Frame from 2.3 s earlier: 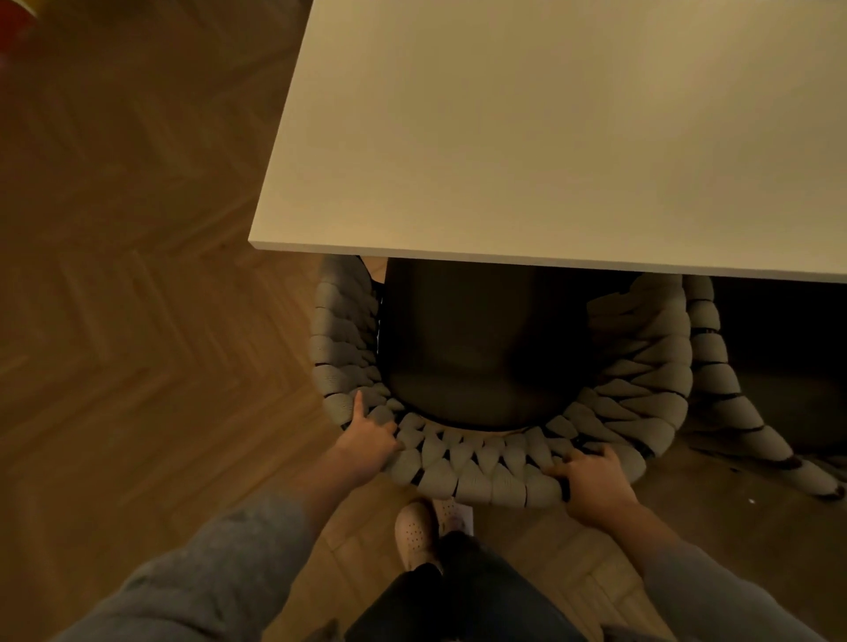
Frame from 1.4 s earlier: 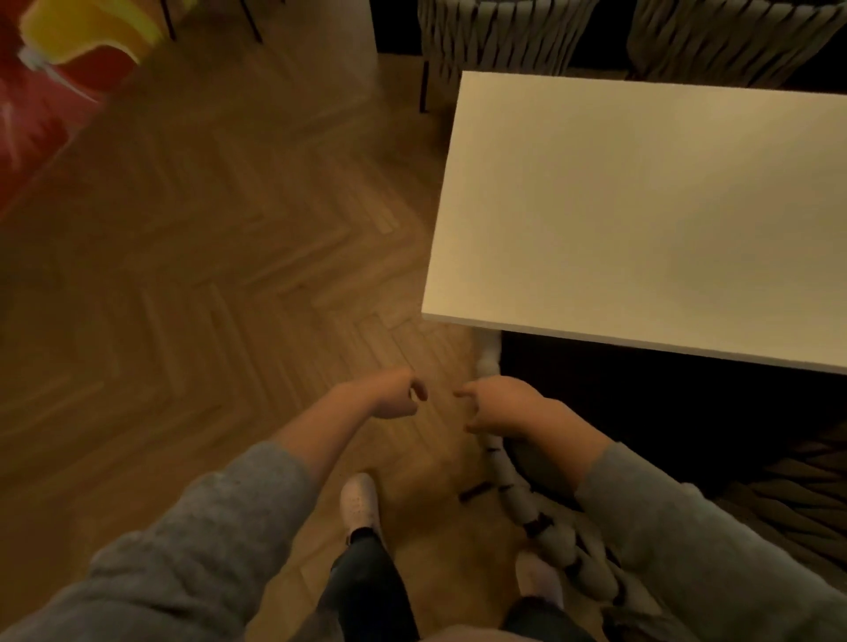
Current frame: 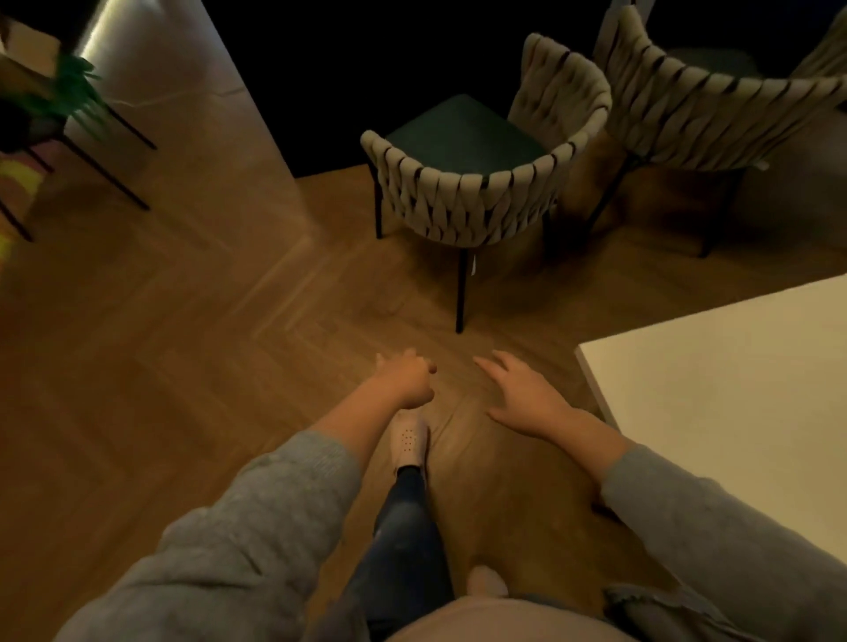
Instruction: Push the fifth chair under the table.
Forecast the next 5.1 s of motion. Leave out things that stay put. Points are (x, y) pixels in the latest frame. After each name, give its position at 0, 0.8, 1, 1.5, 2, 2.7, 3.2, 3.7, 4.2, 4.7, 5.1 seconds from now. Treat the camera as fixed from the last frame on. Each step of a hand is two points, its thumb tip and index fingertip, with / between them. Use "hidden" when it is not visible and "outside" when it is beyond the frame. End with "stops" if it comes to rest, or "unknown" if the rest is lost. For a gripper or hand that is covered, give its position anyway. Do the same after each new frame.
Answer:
woven chair with green seat: (476, 159) (476, 159) (479, 154) (474, 136) (459, 128) (433, 179) (444, 219) (512, 200) (575, 202) (583, 172) (559, 155)
left hand: (429, 389)/(433, 363) (508, 184)/(504, 145) (516, 190)/(520, 166) (489, 166)/(499, 159) (417, 167)/(437, 163) (336, 194)/(358, 203) (338, 197)/(356, 213) (430, 156)/(443, 176) (501, 144)/(514, 165) (523, 119)/(531, 142) (524, 94)/(527, 117)
right hand: (485, 408)/(475, 351) (566, 183)/(557, 139) (585, 148)/(565, 134) (566, 136)/(551, 138) (503, 155)/(499, 157) (397, 225)/(401, 229) (386, 282)/(397, 274) (435, 246)/(445, 244) (475, 231)/(489, 236) (485, 187)/(502, 196) (461, 147)/(473, 161)

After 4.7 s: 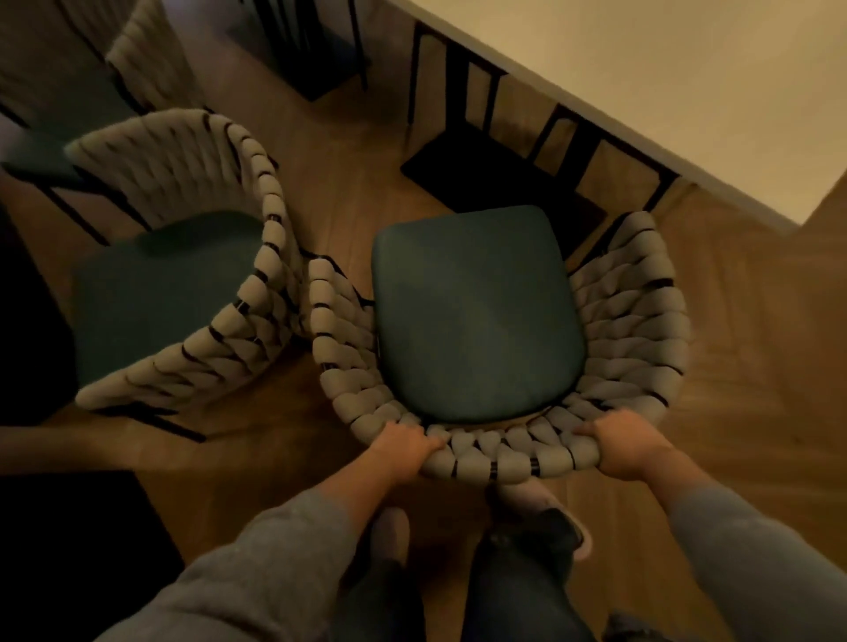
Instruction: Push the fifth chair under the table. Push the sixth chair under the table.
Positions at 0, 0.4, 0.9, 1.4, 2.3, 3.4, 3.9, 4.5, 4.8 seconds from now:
woven chair with green seat: (487, 334) (466, 375) (494, 339) (517, 274) (512, 207) (490, 185) stops
woven chair with green seat: (185, 281) (185, 281) (185, 281) (185, 281) (185, 281) (185, 281) (213, 312) (169, 334) (190, 334)
left hand: (419, 459)/(444, 430) (345, 488)/(377, 464) (365, 406)/(396, 393) (395, 307)/(423, 307) (394, 184)/(419, 189) (281, 178)/(239, 159) (286, 243)/(264, 226) (202, 311)/(190, 279) (206, 360)/(200, 325)
right hand: (588, 448)/(564, 424) (517, 537)/(506, 508) (511, 484)/(502, 460) (517, 391)/(513, 375) (478, 275)/(475, 263) (361, 183)/(364, 138) (279, 163)/(240, 164) (212, 195)/(200, 206) (242, 233)/(223, 240)

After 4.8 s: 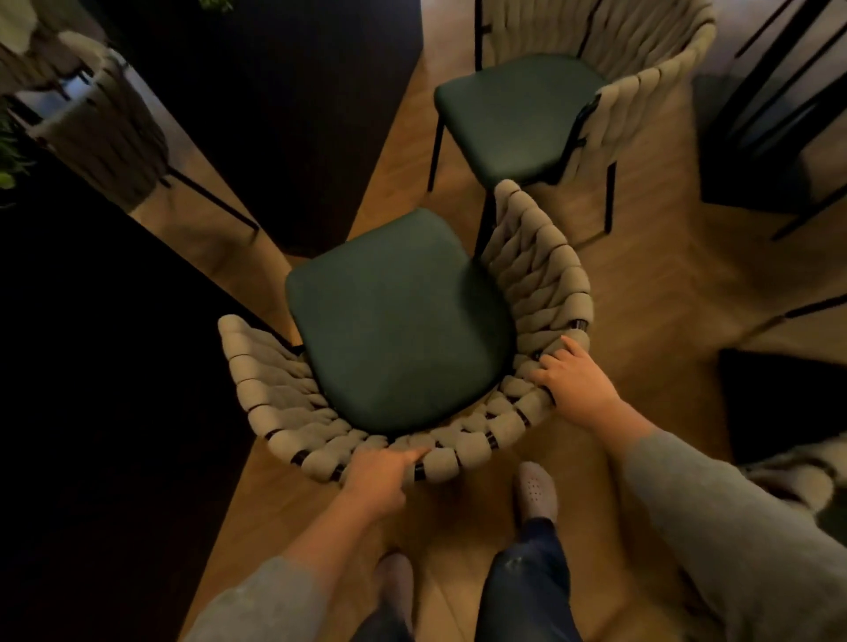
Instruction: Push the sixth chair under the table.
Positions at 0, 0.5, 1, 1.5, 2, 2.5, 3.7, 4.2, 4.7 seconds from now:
woven chair with green seat: (410, 331) (447, 439) (511, 399) (597, 309) (597, 269) (622, 259) (728, 250) (809, 236) (839, 239)
left hand: (403, 478)/(429, 434) (338, 562)/(386, 545) (379, 450)/(415, 460) (447, 313)/(475, 332) (465, 257)/(480, 275) (495, 221)/(507, 243) (600, 183)/(611, 201) (685, 151)/(699, 174) (728, 158)/(741, 177)
right hand: (546, 393)/(523, 374) (516, 623)/(510, 585) (564, 577)/(547, 527) (597, 453)/(586, 448) (564, 399)/(562, 385) (552, 366)/(557, 355) (654, 343)/(651, 339) (708, 305)/(717, 301) (747, 313)/(751, 310)

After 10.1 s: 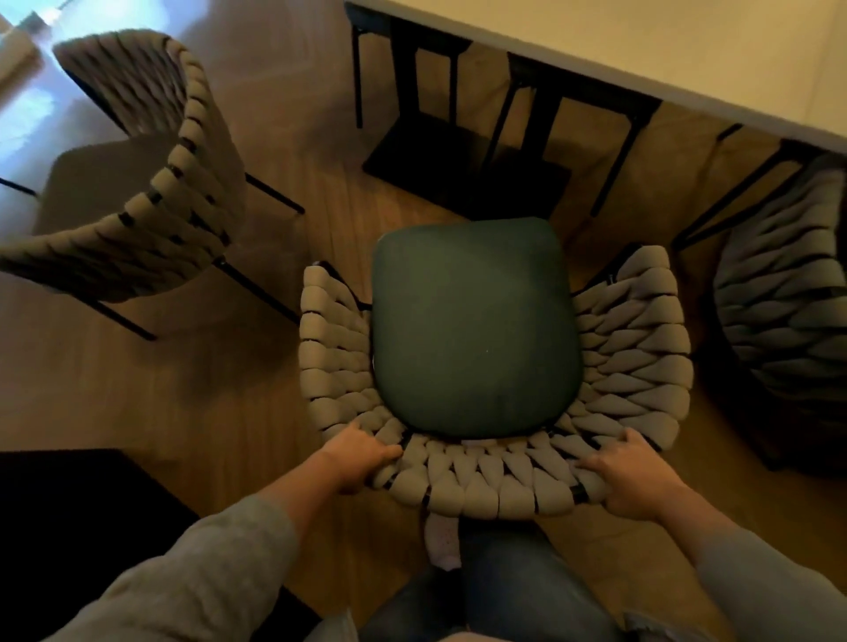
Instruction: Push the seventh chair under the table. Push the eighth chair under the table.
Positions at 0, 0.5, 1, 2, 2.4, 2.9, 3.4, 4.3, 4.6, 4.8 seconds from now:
woven chair with green seat: (483, 347) (521, 248) (531, 190) (525, 155) (524, 143) (550, 227) stops
woven chair with olive seat: (122, 192) (122, 192) (122, 192) (122, 192) (122, 192) (122, 192) (122, 192) (127, 189) (103, 181) (97, 171)
left hand: (366, 469)/(395, 447) (390, 310)/(417, 311) (408, 231)/(430, 238) (403, 187)/(420, 186) (406, 169)/(421, 169) (405, 172)/(430, 148) (202, 162)/(164, 133) (157, 165)/(156, 156) (106, 180)/(106, 165) (73, 190)/(81, 173)
right hand: (598, 483)/(570, 461) (584, 380)/(564, 363) (583, 314)/(564, 300) (547, 258)/(534, 251) (544, 237)/(532, 230) (498, 224)/(513, 207) (271, 137)/(251, 96) (175, 76)/(167, 94) (148, 88)/(140, 101) (140, 101)/(134, 111)

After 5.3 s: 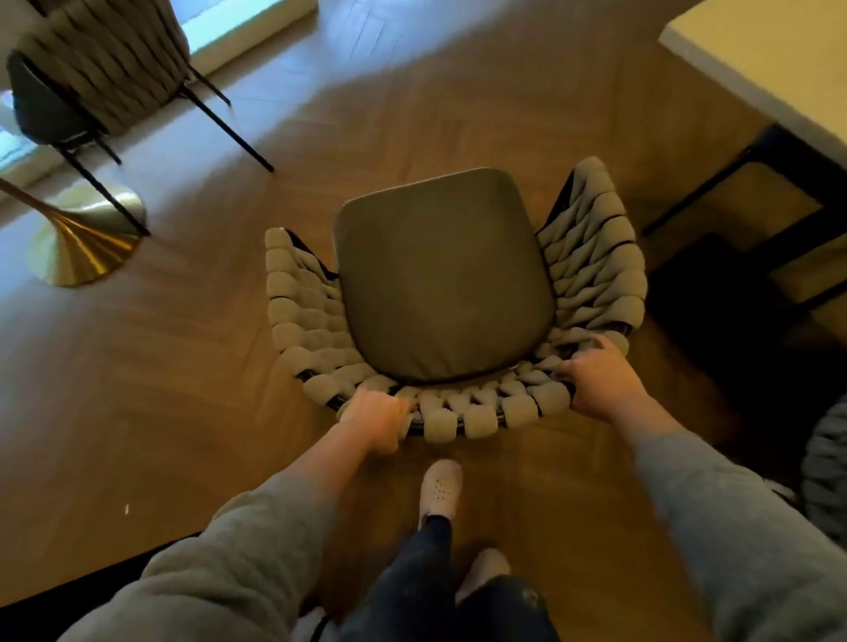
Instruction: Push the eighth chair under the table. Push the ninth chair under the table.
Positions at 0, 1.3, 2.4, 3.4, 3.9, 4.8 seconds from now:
woven chair with olive seat: (450, 291) (675, 337) (739, 313) (788, 255) (767, 195) hidden
left hand: (398, 430)/(409, 408) (492, 376)/(510, 381) (550, 333)/(570, 340) (614, 249)/(631, 247) (577, 179)/(611, 162) outside
right hand: (564, 388)/(549, 373) (639, 509)/(639, 476) (689, 468)/(686, 459) (728, 387)/(720, 360) (642, 180)/(676, 176) outside

